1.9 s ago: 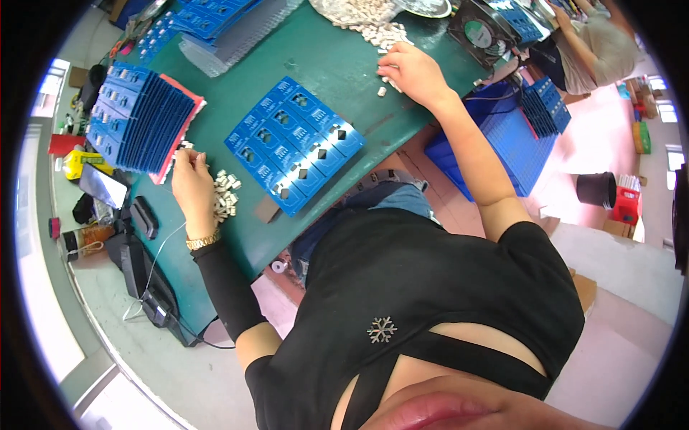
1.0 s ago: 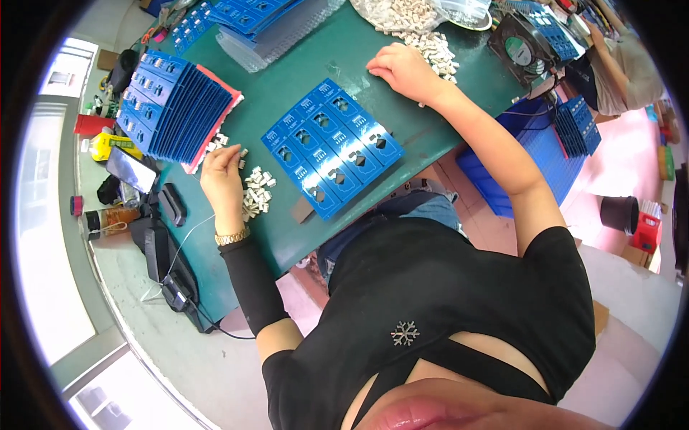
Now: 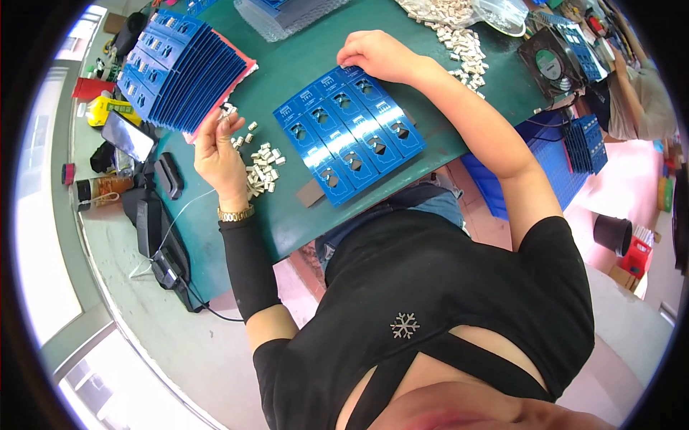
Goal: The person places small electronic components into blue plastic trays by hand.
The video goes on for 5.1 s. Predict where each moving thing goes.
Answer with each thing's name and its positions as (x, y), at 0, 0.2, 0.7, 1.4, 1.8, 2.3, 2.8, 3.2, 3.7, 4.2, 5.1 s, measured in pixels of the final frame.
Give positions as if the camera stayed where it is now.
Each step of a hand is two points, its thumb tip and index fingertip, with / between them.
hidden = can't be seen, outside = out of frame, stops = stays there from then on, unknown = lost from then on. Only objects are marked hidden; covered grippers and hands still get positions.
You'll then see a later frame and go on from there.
small white connector: hidden hidden hidden hidden (449, 71) (447, 91) (377, 78) (323, 81) stops
small white connector: (223, 111) (225, 109) (245, 103) (272, 97) (283, 105) (259, 105) (261, 103) (256, 99) (259, 99) (271, 101) (279, 103)
left hand: (223, 120)/(220, 108) (224, 121)/(222, 110) (228, 120)/(224, 115) (267, 101)/(267, 98) (279, 108)/(277, 104) (256, 106)/(253, 105) (260, 101)/(254, 106) (255, 103)/(253, 96) (256, 102)/(252, 95) (270, 104)/(268, 96) (276, 107)/(275, 101)
right hand: (344, 61)/(340, 60) (343, 60)/(339, 59) (346, 65)/(343, 63) (357, 64)/(343, 45) (439, 74)/(434, 56) (455, 85)/(450, 80) (387, 78)/(380, 73) (328, 76)/(327, 77) stops

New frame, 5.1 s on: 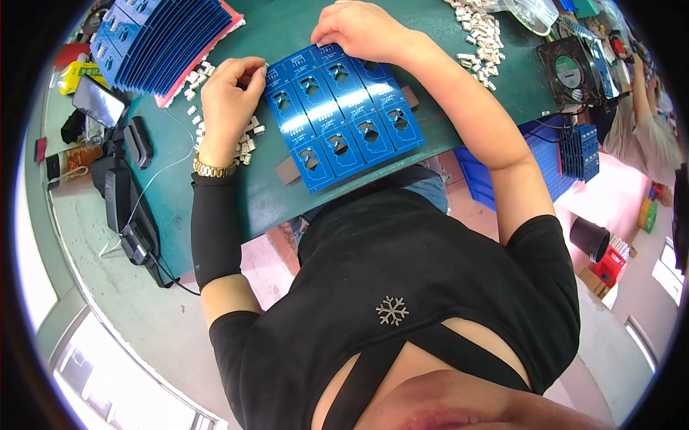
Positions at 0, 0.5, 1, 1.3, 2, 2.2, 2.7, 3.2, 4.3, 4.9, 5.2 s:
small white connector: hidden hidden hidden hidden hidden hidden hidden hidden (464, 55) (374, 29) (288, 55)
left hand: (262, 69)/(262, 63) (264, 70)/(263, 63) (263, 70)/(263, 63) (262, 70)/(262, 64) (262, 70)/(262, 64) (262, 71)/(261, 64) (259, 70)/(259, 66) (261, 71)/(261, 67) (243, 80)/(263, 68) (215, 72)/(217, 61) (224, 69)/(219, 68)
right hand: (324, 42)/(322, 41) (327, 40)/(323, 41) (327, 40)/(323, 40) (325, 41)/(321, 41) (325, 41)/(321, 41) (327, 41)/(323, 41) (327, 44)/(320, 45) (327, 44)/(322, 43) (458, 52)/(453, 45) (386, 28)/(382, 21) (296, 46)/(293, 45)

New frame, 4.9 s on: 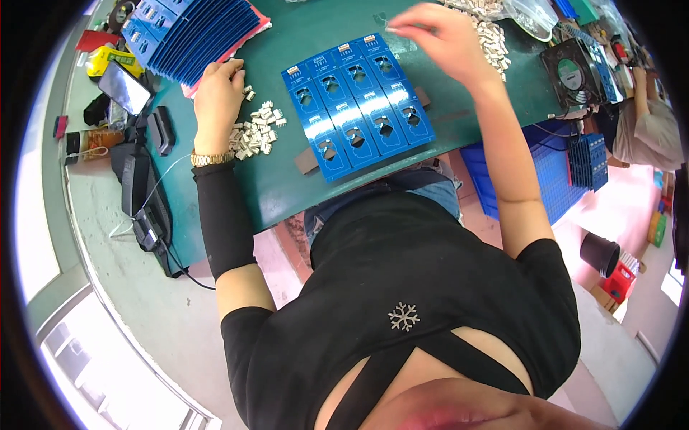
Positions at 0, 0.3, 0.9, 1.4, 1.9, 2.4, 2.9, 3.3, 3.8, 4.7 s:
small white connector: (389, 29) (312, 53) (314, 58) (315, 58) (317, 58) stops
small white connector: hidden hidden hidden hidden hidden hidden (261, 90) (272, 71) (284, 78) (310, 104)
left hand: (241, 69)/(243, 60) (249, 67)/(244, 66) (253, 66)/(250, 59) (251, 67)/(249, 62) (228, 63)/(229, 52) (259, 65)/(262, 54) (263, 89)/(261, 82) (265, 80)/(264, 70) (276, 84)/(277, 76) (301, 107)/(302, 99)
right hand: (400, 33)/(396, 27) (318, 49)/(315, 48) (321, 51)/(320, 51) (324, 53)/(319, 53) (322, 55)/(318, 48) (458, 29)/(463, 20) (428, 25)/(422, 20) (415, 42)/(417, 38) (400, 78)/(395, 74) (426, 32)/(422, 29)

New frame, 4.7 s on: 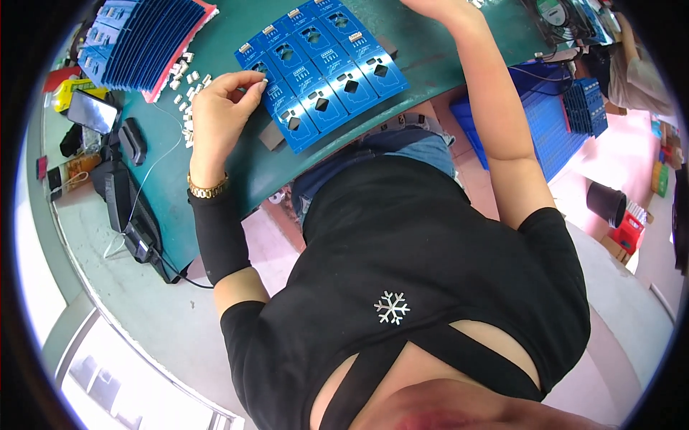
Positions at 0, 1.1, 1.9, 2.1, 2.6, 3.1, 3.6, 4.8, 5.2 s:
small white connector: hidden hidden (334, 22) (322, 54) (320, 53) (317, 57) (321, 58) (321, 58) hidden
small white connector: hidden hidden hidden hidden hidden hidden hidden (356, 17) (293, 71)
left hand: (259, 87)/(258, 79) (265, 97)/(266, 91) (221, 83)/(213, 74) (226, 86)/(220, 85) (201, 78)/(200, 82) (205, 74)/(199, 63) (190, 79)/(185, 65) (242, 54)/(241, 46) (227, 52)/(227, 38)
right hand: outside outside (344, 23)/(335, 21) (326, 49)/(318, 49) (325, 49)/(320, 49) (323, 50)/(319, 51) (348, 17)/(350, 12) (362, 15)/(361, 10) (302, 67)/(294, 66)

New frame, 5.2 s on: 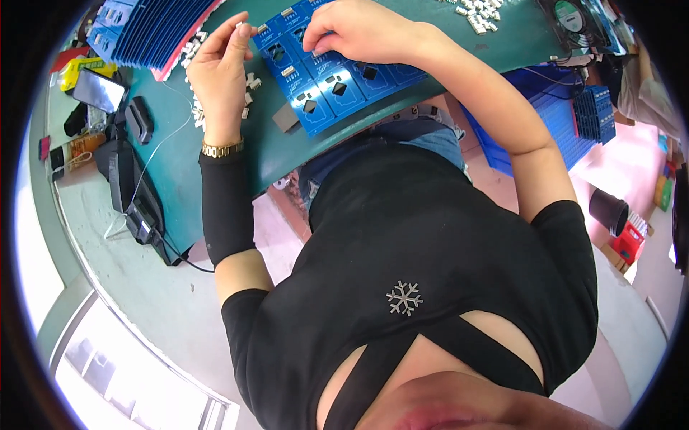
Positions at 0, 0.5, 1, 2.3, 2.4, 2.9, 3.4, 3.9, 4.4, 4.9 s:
blue circuit board panel: (338, 59) (338, 59) (338, 59) (340, 35) outside hidden outside hidden (114, 6) (114, 6)
small white connector: (261, 29) (261, 29) (261, 29) (253, 13) outside hidden hidden hidden hidden hidden
small white connector: (286, 12) (286, 12) (286, 12) outside outside hidden hidden hidden hidden hidden
small white connector: hidden hidden hidden (388, 7) outside hidden hidden hidden hidden hidden
small white connector: (287, 71) (287, 71) (287, 71) (289, 58) (259, 16) hidden hidden hidden hidden hidden
small white connector: hidden hidden hidden (358, 24) outside hidden hidden hidden hidden hidden
small white connector: (313, 53) (313, 54) (311, 55) (325, 40) outside hidden hidden hidden hidden hidden
left hand: (247, 28)/(247, 15) (230, 33)/(232, 21) (196, 38)/(203, 28) (224, 64)/(216, 51) (211, 61)/(194, 52) (225, 59)/(213, 51) (242, 67)/(217, 50) (242, 68)/(218, 51) (236, 70)/(214, 51) (238, 75)/(213, 54)
right hand: (323, 49)/(315, 47) (318, 52)/(312, 51) (320, 52)/(314, 52) (429, 47)/(420, 42) (433, 6)/outside unknown

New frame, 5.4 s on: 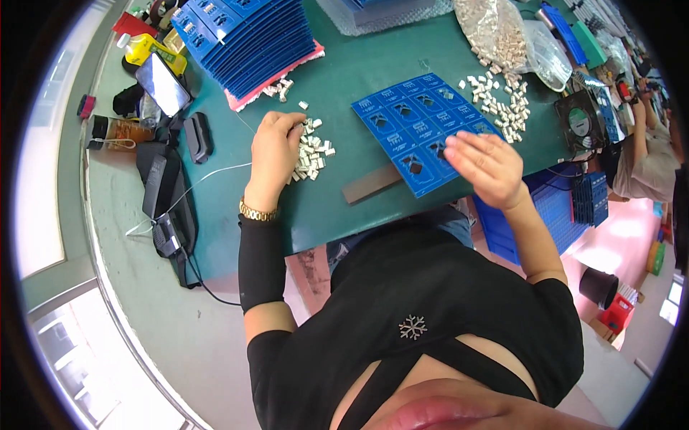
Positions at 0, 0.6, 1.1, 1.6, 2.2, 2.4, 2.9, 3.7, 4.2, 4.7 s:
blue circuit board panel: (428, 129) (405, 140) (412, 144) stops
small white connector: hidden hidden (459, 87) (369, 93) (371, 96) (369, 96) (376, 93) stops
small white connector: hidden hidden (338, 88) (347, 99) (345, 100) (344, 100) (340, 101) (350, 100) (345, 101) (345, 101)
small white connector: hidden hidden hidden hidden hidden hidden hidden (477, 76) (403, 67) (390, 85)
left hand: (300, 130)/(301, 116) (298, 101)/(298, 98) (339, 94)/(338, 86) (351, 101)/(347, 94) (346, 102)/(343, 96) (344, 102)/(342, 97) (342, 100)/(341, 97) (335, 107)/(353, 101) (285, 93)/(280, 92) (296, 94)/(286, 92)
right hand: (463, 162)/(450, 149) (440, 182)/(435, 168) (462, 86)/(460, 84) (370, 90)/(365, 88) (371, 92)/(367, 89) (369, 94)/(366, 89) (445, 57)/(443, 50) (481, 77)/(480, 70) (411, 69)/(408, 64) (393, 81)/(388, 79)

